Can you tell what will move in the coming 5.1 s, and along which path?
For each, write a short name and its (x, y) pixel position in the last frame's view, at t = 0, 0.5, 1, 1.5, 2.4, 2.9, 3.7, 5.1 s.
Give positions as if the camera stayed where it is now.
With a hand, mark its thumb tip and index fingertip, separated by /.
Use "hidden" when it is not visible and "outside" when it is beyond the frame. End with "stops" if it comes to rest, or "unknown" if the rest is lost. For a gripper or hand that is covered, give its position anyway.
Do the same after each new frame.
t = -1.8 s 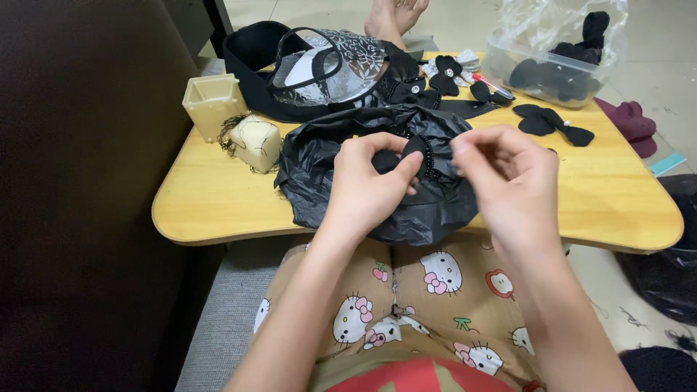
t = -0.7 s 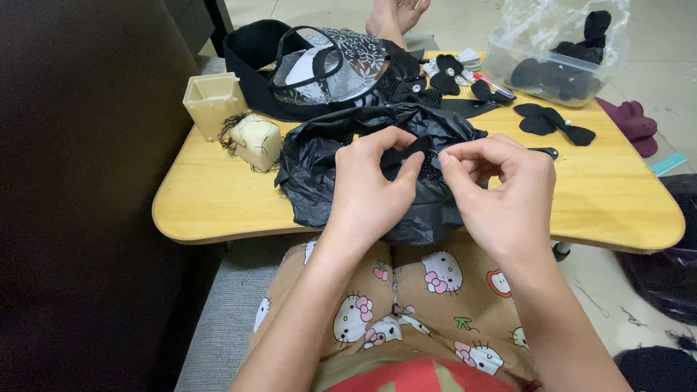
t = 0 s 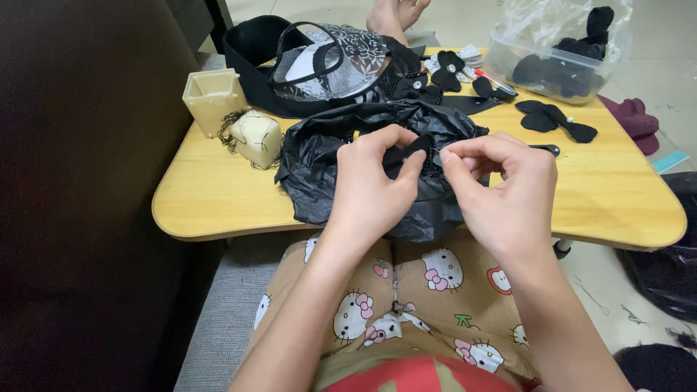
black fabric bow with rhinestone and beads: (406, 154) (408, 155) (414, 159) (396, 148) (394, 153) (398, 188) (398, 144) (383, 145)
sewing needle with black thread: (438, 150) (440, 150) (434, 146) (429, 142) (427, 151) (478, 109) (501, 108) hidden
left hand: (418, 154)/(420, 149) (422, 156)/(422, 151) (426, 156)/(427, 150) (410, 147)/(411, 149) (409, 153)/(408, 152) (409, 196)/(419, 194) (421, 157)/(416, 157) (406, 162)/(406, 173)
right hand: (449, 153)/(443, 155) (454, 152)/(446, 154) (452, 151)/(442, 156) (444, 145)/(435, 145) (443, 150)/(437, 164) (470, 126)/(465, 133) (491, 123)/(480, 135) (459, 133)/(448, 144)

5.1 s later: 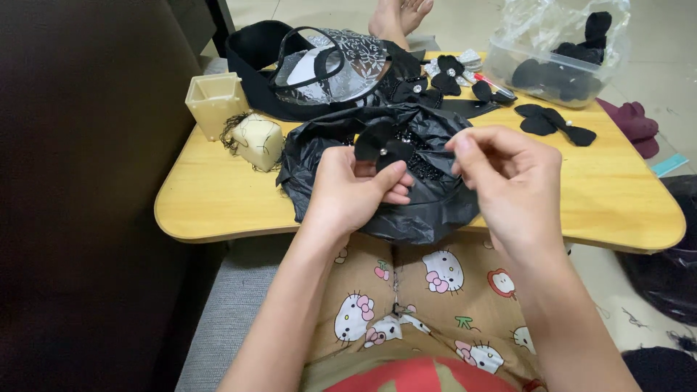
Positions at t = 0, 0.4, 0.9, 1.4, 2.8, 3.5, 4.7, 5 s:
black fabric bow with rhinestone and beads: (383, 148) (387, 148) (390, 149) (392, 148) (405, 158) (411, 158) (387, 142) (391, 142)
left hand: (406, 165)/(406, 176) (410, 164)/(410, 174) (413, 167)/(412, 174) (414, 166)/(411, 172) (410, 166)/(401, 184) (413, 166)/(411, 163) (400, 154)/(403, 170) (395, 155)/(396, 171)
right hand: (458, 137)/(448, 147) (430, 166)/(427, 179) (435, 173)/(428, 185) (437, 174)/(427, 183) (431, 171)/(424, 177) (432, 173)/(424, 172) (413, 171)/(408, 151) (412, 168)/(413, 148)

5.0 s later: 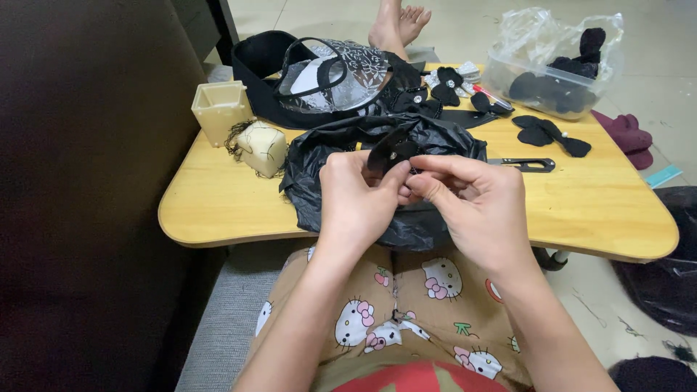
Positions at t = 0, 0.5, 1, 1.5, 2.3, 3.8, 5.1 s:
black fabric bow with rhinestone and beads: (393, 151) (412, 163) (404, 157) (393, 156) (415, 155) (425, 175) (388, 170)
left hand: (396, 163)/(398, 179) (414, 179)/(423, 183) (429, 167)/(431, 178) (417, 173)/(419, 183) (419, 166)/(417, 166) (406, 179)/(433, 158) (405, 167)/(397, 185)
right hand: (413, 176)/(415, 157) (420, 168)/(451, 159) (437, 163)/(433, 161) (502, 142)/(493, 144) (443, 160)/(440, 163) (446, 157)/(458, 169) (439, 171)/(437, 170)

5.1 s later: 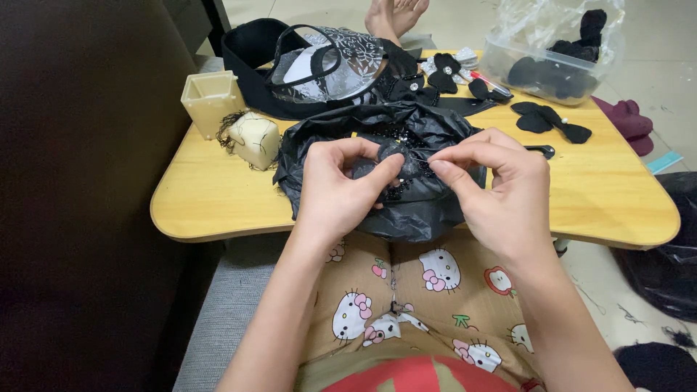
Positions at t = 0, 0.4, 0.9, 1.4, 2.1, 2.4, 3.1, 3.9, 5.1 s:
black fabric bow with rhinestone and beads: (383, 160) (392, 166) (402, 171) (393, 185) (386, 152) (387, 151) (392, 151) (393, 163) (390, 175)
sewing needle with black thread: (420, 160) (419, 160) hidden hidden (424, 150) (411, 158) (429, 149) (451, 137) hidden
left hand: (400, 157)/(392, 176) (405, 158)/(403, 172) (421, 171)/(417, 181) (406, 189)/(415, 179) (397, 147)/(402, 156) (399, 145)/(404, 150) (405, 146)/(407, 148) (410, 161)/(406, 156) (404, 176)/(401, 175)
right hand: (435, 161)/(433, 159) (429, 164)/(429, 163) (421, 167)/(431, 146) (416, 177)/(414, 174) (429, 147)/(428, 153) (412, 163)/(415, 165) (417, 161)/(416, 166) (438, 151)/(440, 157) (493, 132)/(499, 139)

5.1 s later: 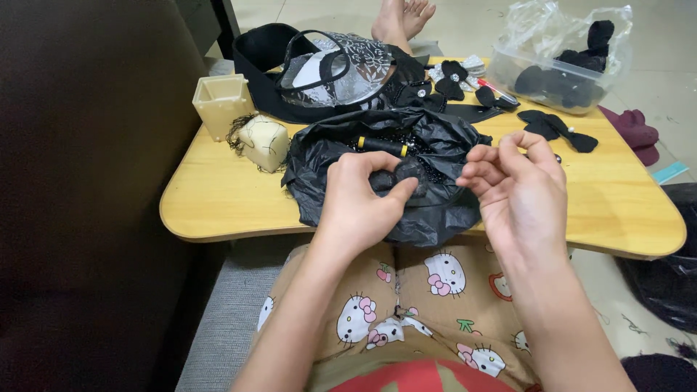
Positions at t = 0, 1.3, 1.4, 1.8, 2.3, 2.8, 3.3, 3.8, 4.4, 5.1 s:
right hand: (501, 138)/(507, 145) (483, 135)/(490, 156) (473, 137)/(477, 156) (493, 132)/(497, 153) (497, 130)/(492, 141) stops

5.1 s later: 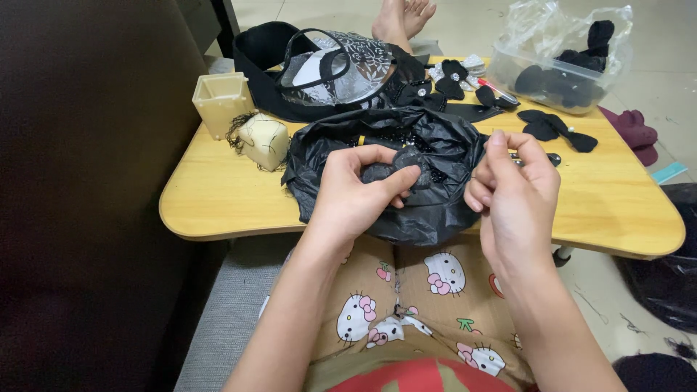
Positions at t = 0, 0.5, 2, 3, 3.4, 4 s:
sewing needle with black thread: hidden hidden (462, 147) (424, 162) (424, 164) hidden
left hand: (411, 173)/(413, 167) (400, 152)/(402, 158) (397, 157)/(401, 162) (396, 157)/(399, 160) (401, 160)/(404, 162) (412, 168)/(412, 161)
right hand: (497, 131)/(489, 143) (464, 141)/(456, 147) (472, 147)/(467, 145) (441, 157)/(435, 162) (439, 158)/(433, 161) (426, 162)/(430, 144)

